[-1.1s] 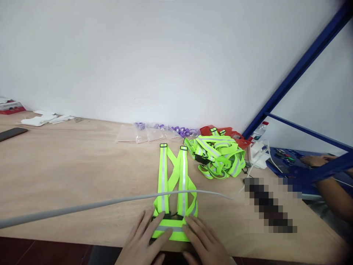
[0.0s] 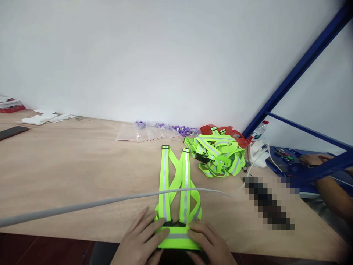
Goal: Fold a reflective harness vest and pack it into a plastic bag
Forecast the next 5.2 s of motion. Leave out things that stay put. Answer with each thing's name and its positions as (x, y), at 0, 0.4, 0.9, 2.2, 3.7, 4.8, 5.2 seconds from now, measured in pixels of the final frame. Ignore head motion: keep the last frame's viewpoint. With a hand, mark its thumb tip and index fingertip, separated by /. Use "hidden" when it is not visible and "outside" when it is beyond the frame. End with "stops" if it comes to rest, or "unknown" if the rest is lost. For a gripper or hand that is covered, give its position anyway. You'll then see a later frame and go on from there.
neon green reflective harness vest: (176, 202) (177, 198) (177, 196) (176, 191) (176, 197) (175, 209) (175, 208)
left hand: (155, 240)/(169, 232) (165, 227)/(174, 223) (172, 205)/(174, 211) (162, 198)/(169, 195) (165, 233)/(171, 218) (159, 242)/(169, 233) (161, 240)/(171, 231)
right hand: (191, 244)/(186, 235) (193, 234)/(189, 223) (193, 216)/(190, 217) (159, 225)/(160, 204) (193, 230)/(192, 211) (197, 242)/(190, 227) (196, 241)/(190, 224)

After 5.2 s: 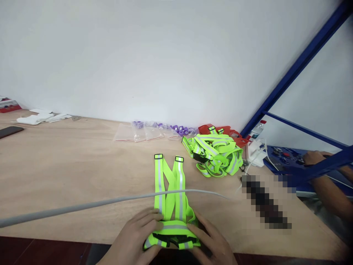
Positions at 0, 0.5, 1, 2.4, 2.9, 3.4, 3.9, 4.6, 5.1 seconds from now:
neon green reflective harness vest: (172, 208) (171, 201) (171, 198) (171, 192) stops
left hand: (157, 241)/(168, 231) (163, 229)/(169, 224) (164, 223)/(169, 217) (164, 199)/(164, 195) (162, 197)/(161, 178) (173, 217)/(182, 197) (175, 221)/(188, 200) (173, 220)/(187, 202) (179, 215)/(185, 197)
right hand: (193, 241)/(187, 224) (192, 231)/(186, 216) (190, 224)/(185, 214) (187, 201)/(185, 201) (187, 199)/(181, 197) (186, 205)/(174, 201) (177, 181)/(172, 181) (162, 160)/(160, 152) (161, 159)/(159, 158)

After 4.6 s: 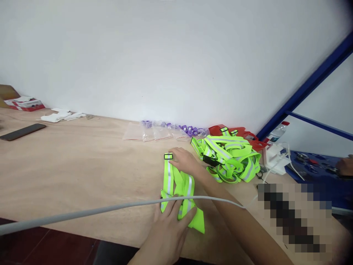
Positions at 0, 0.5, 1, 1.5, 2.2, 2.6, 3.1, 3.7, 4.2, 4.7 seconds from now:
left hand: (181, 226)/(197, 208) (187, 221)/(194, 203) (187, 222)/(195, 203) (189, 221)/(193, 200) (189, 220)/(194, 201) (188, 220)/(193, 201) (183, 217)/(193, 202) (173, 220)/(193, 203) stops
right hand: (171, 161)/(168, 152) (169, 160)/(167, 159) (174, 157)/(170, 154) (173, 159)/(172, 155) (187, 162)/(186, 163) (188, 163)/(187, 160) (186, 159)/(186, 155) (184, 158)/(184, 155) (183, 160)/(182, 157) (204, 220)/(204, 224)

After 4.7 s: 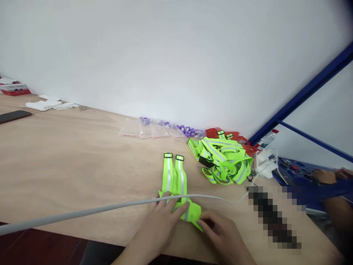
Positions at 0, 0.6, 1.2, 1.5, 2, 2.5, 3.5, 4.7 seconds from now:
neon green reflective harness vest: (177, 192) (176, 191) (175, 189) (176, 190) (176, 190) (181, 195) (180, 199) (180, 199)
left hand: (170, 219)/(189, 204) (170, 212)/(189, 202) (171, 213)/(189, 202) (171, 214)/(189, 202) (174, 214)/(189, 202) (174, 219)/(184, 212) (158, 219)/(174, 209) (165, 218)/(174, 205)
right hand: (198, 219)/(198, 223) (200, 219)/(193, 217) (198, 213)/(193, 200) (195, 214)/(189, 205) (200, 218)/(192, 213) (196, 235)/(194, 233) (190, 229)/(182, 211) (189, 229)/(183, 208)

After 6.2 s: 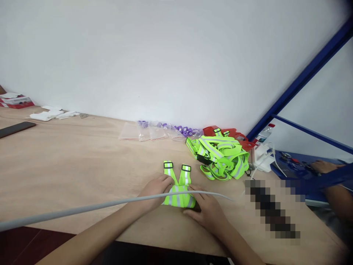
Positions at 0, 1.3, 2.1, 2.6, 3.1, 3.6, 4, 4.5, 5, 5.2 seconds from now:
neon green reflective harness vest: (179, 191) (180, 183) (181, 181) (181, 180) (180, 179) (180, 178) (180, 178) (182, 180) stops
left hand: (170, 184)/(172, 188) (180, 183)/(178, 184) (180, 177)/(175, 181) (179, 168)/(173, 172) (177, 166)/(175, 163) (176, 165)/(170, 163) (176, 166)/(171, 165) (181, 177)/(176, 171) (181, 187)/(184, 170) (182, 188)/(186, 169)
right hand: (185, 206)/(186, 188) (186, 184)/(186, 189) (186, 178)/(188, 183) (185, 170)/(189, 177) (185, 168)/(186, 170) (186, 169)/(188, 169) (186, 168)/(188, 170) (186, 169)/(187, 171) (186, 168)/(186, 171) (181, 174)/(184, 172)

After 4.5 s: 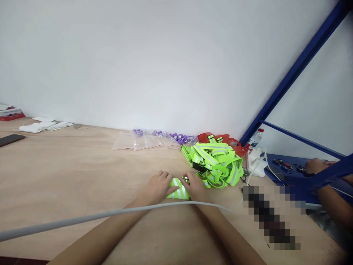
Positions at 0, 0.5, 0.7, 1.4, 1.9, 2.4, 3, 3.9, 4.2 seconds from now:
neon green reflective harness vest: (178, 189) (179, 190) (179, 190) (182, 191) (185, 193) (188, 198) (186, 196) (182, 190) (182, 187)
left hand: (176, 187)/(172, 180) (177, 197)/(179, 178) (178, 199)/(182, 178) (180, 201)/(183, 182) (181, 203)/(184, 185) (178, 208)/(186, 193) (180, 204)/(185, 191) (177, 190)/(179, 176) (177, 186)/(176, 175)
right hand: (182, 177)/(183, 179) (181, 177)/(181, 180) (177, 183)/(179, 181) (180, 184)/(178, 178) (189, 185)/(185, 184) (186, 184)/(190, 187) (182, 197)/(177, 177) (180, 190)/(176, 177) (180, 187)/(176, 176)

